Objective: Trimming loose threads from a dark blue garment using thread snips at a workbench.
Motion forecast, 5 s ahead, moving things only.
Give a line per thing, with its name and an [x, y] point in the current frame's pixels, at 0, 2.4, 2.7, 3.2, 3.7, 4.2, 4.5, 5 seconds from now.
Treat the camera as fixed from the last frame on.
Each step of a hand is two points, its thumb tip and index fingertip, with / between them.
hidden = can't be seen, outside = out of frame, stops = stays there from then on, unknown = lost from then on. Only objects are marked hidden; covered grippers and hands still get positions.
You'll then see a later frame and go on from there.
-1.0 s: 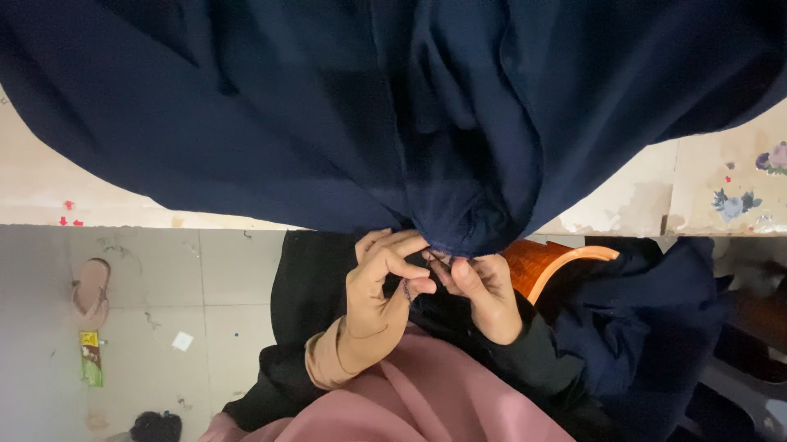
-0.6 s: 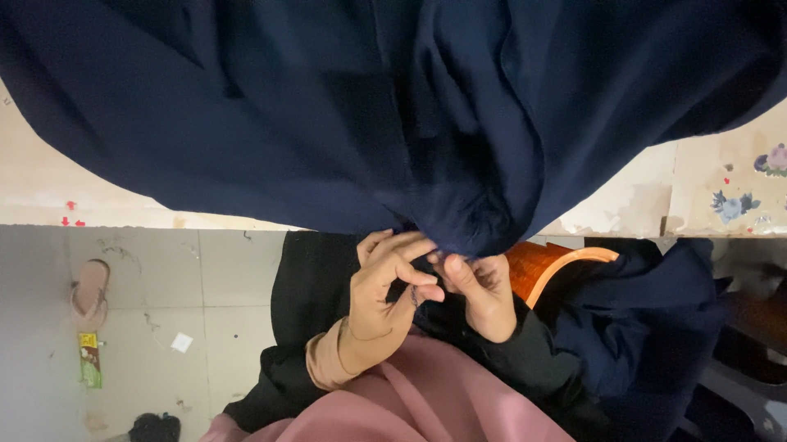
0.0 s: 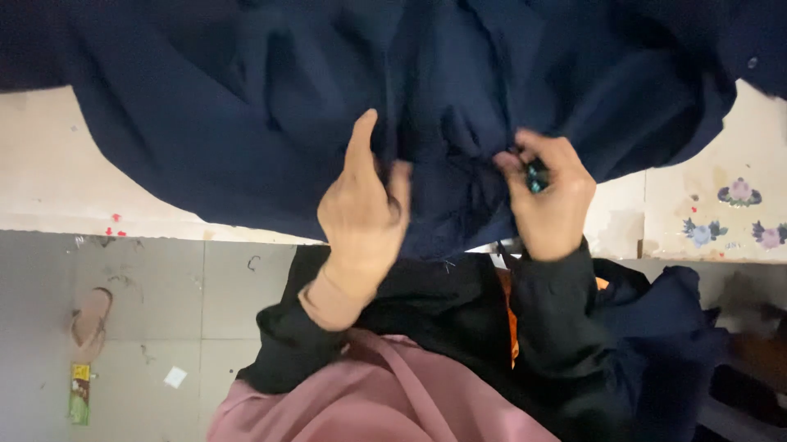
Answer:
dark blue buttoned garment: [418, 104] [433, 130] [420, 114] [444, 81] [459, 108] [465, 119] [463, 120] [471, 130]
teal-handled thread snips: [536, 177] hidden [459, 235] [518, 238] [596, 243] [556, 277] [556, 293] [510, 299]
left hand: [408, 176]/[358, 124] [226, 176]/[246, 140] [134, 151]/[171, 104] [204, 172]/[106, 50] [379, 218]/[375, 195] [415, 239]/[398, 203] [427, 254]/[433, 253] [430, 274]/[433, 276]
right hand: [506, 158]/[536, 126] [744, 73]/[763, 4] [464, 229]/[440, 203] [763, 73]/[747, 82] [557, 213]/[545, 186] [551, 228]/[522, 240] [547, 245]/[526, 263] [496, 254]/[478, 258]

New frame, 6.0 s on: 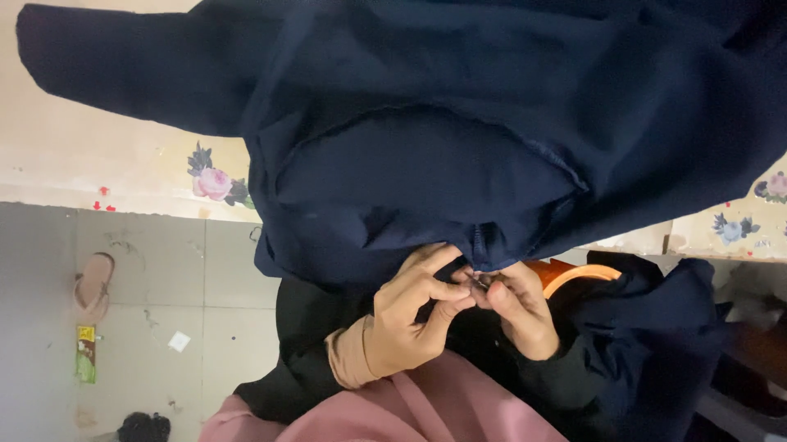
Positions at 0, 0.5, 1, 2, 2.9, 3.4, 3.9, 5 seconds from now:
dark blue buttoned garment: [492, 110] [475, 104] [514, 85] outside outside outside [458, 51] [453, 82]
teal-handled thread snips: [481, 281] hidden hidden [703, 61] [786, 162] hidden hidden [573, 204]
left hand: [463, 293]/[461, 292] [364, 295]/[387, 300] [404, 165]/[430, 112] outside unknown
right hand: [494, 287]/[466, 270] [536, 324]/[506, 286] [619, 173]/[670, 122] [682, 33]/[675, 42] [680, 210]/[704, 102] outside outside [515, 238]/[528, 219]

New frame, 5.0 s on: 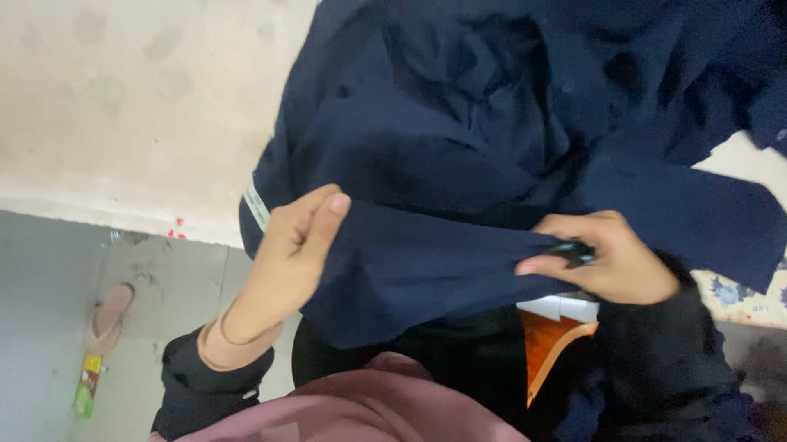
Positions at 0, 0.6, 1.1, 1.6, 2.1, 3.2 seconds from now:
dark blue buttoned garment: [473, 153] [452, 181] [443, 179] [430, 193] [432, 190] [449, 155]
teal-handled thread snips: [569, 253] [658, 266] [656, 253] [716, 276] [679, 257] [705, 274]
left hand: [341, 195]/[314, 234] [298, 218]/[284, 234] [284, 249]/[263, 239] [142, 217]/[134, 198] [164, 174]/[144, 175] [219, 158]/[225, 176]
right hand: [522, 278]/[533, 264] [612, 272]/[613, 262] [643, 244]/[641, 229] [688, 278]/[688, 255] [649, 242]/[654, 247] [703, 259]/[692, 251]

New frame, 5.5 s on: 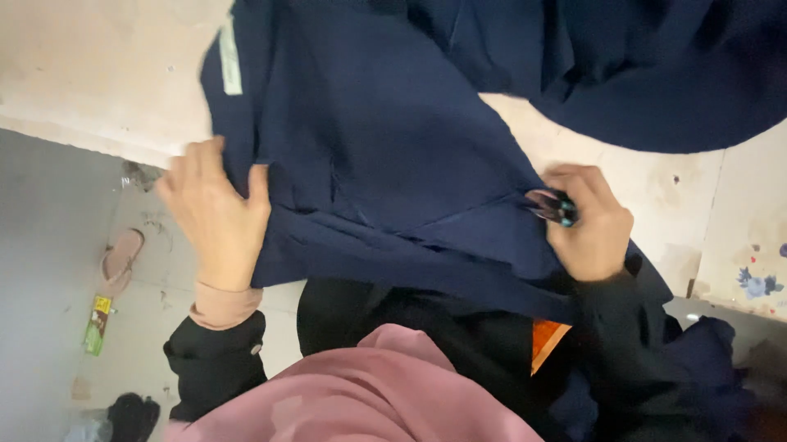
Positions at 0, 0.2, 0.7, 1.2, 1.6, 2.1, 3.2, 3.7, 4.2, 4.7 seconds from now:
dark blue buttoned garment: [418, 147] [446, 135] [482, 142] [472, 149] [491, 146] [489, 144] [493, 150] [494, 154] [498, 143] [505, 141]
teal-handled thread snips: [552, 206] [727, 185] outside [689, 246] [547, 263] [639, 185] [632, 170] [641, 167] [717, 211] [654, 66]
left hand: [259, 163]/[227, 147] [196, 142]/[178, 133] [168, 160]/[143, 111] [250, 242]/[209, 195] [328, 247]/[301, 156] [259, 191]/[194, 74] [434, 329]/[442, 317] [432, 322]/[442, 315] [338, 186]/[315, 161] [254, 199]/[221, 208]
right hand: [540, 194]/[544, 183] [705, 158]/[703, 161] outside outside [496, 257]/[519, 197] [606, 177]/[606, 205] [636, 129]/[611, 172] [642, 131]/[614, 148] [651, 192]/[644, 177] [650, 81]/[615, 60]

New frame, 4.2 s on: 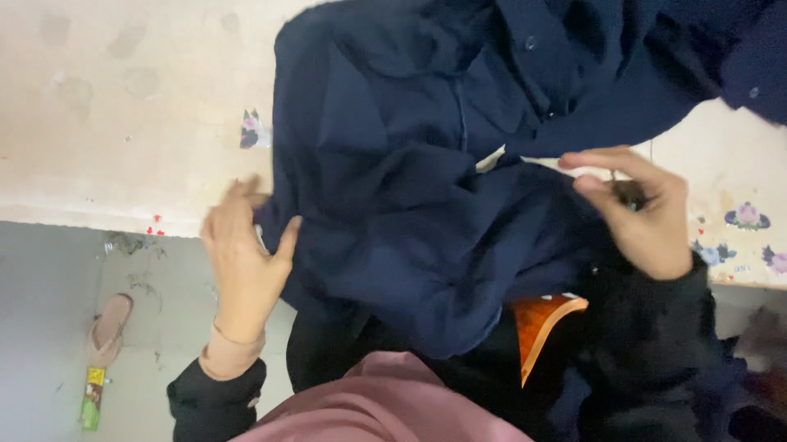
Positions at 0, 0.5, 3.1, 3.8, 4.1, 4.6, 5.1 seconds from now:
dark blue buttoned garment: [430, 160] [432, 158] [406, 111] [412, 122] [414, 129] [425, 161] [413, 187]
teal-handled thread snips: [627, 193] [557, 75] hidden [514, 189] [525, 179] [530, 270] [502, 259]
left hand: [294, 219]/[269, 199] [204, 242]/[173, 254] [282, 184]/[285, 182] [304, 188]/[315, 192] [340, 240]/[312, 187] [304, 243]/[325, 236] [393, 278]/[383, 256]
right hand: [571, 184]/[563, 171] [559, 88]/[522, 75] unknown

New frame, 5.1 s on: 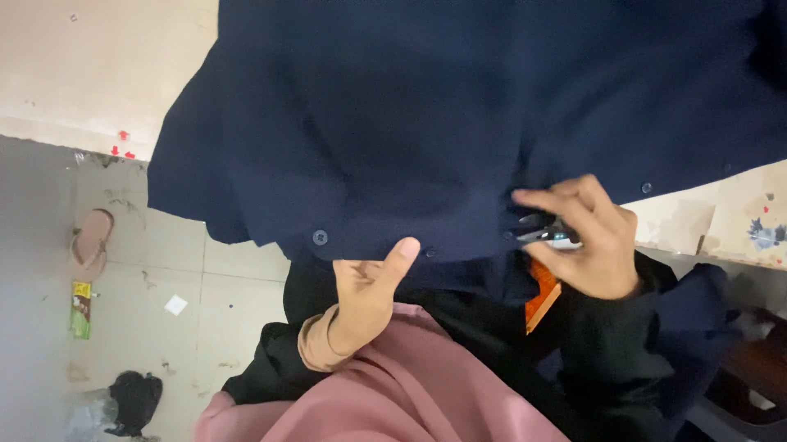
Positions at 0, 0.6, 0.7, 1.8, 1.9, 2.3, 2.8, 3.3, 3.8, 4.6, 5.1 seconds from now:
dark blue buttoned garment: [443, 129] [439, 137] [438, 137] [449, 132] [455, 132] [458, 130] [458, 127] [464, 126] [472, 118] [457, 115] [472, 112]
teal-handled thread snips: [545, 232] [488, 266] [484, 266] [560, 318] [565, 255] [531, 250] [544, 254] [620, 218] [591, 236] [526, 268] [566, 239]
left hand: [406, 243]/[396, 214] [413, 248]/[383, 197] [414, 251]/[381, 198] [441, 233]/[420, 194] [428, 233]/[420, 194] [415, 236]/[408, 197] [407, 236]/[398, 197] [274, 162]/[360, 160] [226, 134]/[330, 154] [458, 295]/[457, 293] [486, 219]/[471, 232]
right hand: [518, 241]/[523, 199] [457, 280]/[460, 258] [456, 279]/[455, 259] [502, 306]/[516, 280] [514, 272]/[548, 228] [511, 254]/[514, 235] [518, 236]/[531, 236] [582, 193]/[575, 207] [552, 213]/[549, 216] [517, 213]/[510, 220] [530, 262]/[569, 210]

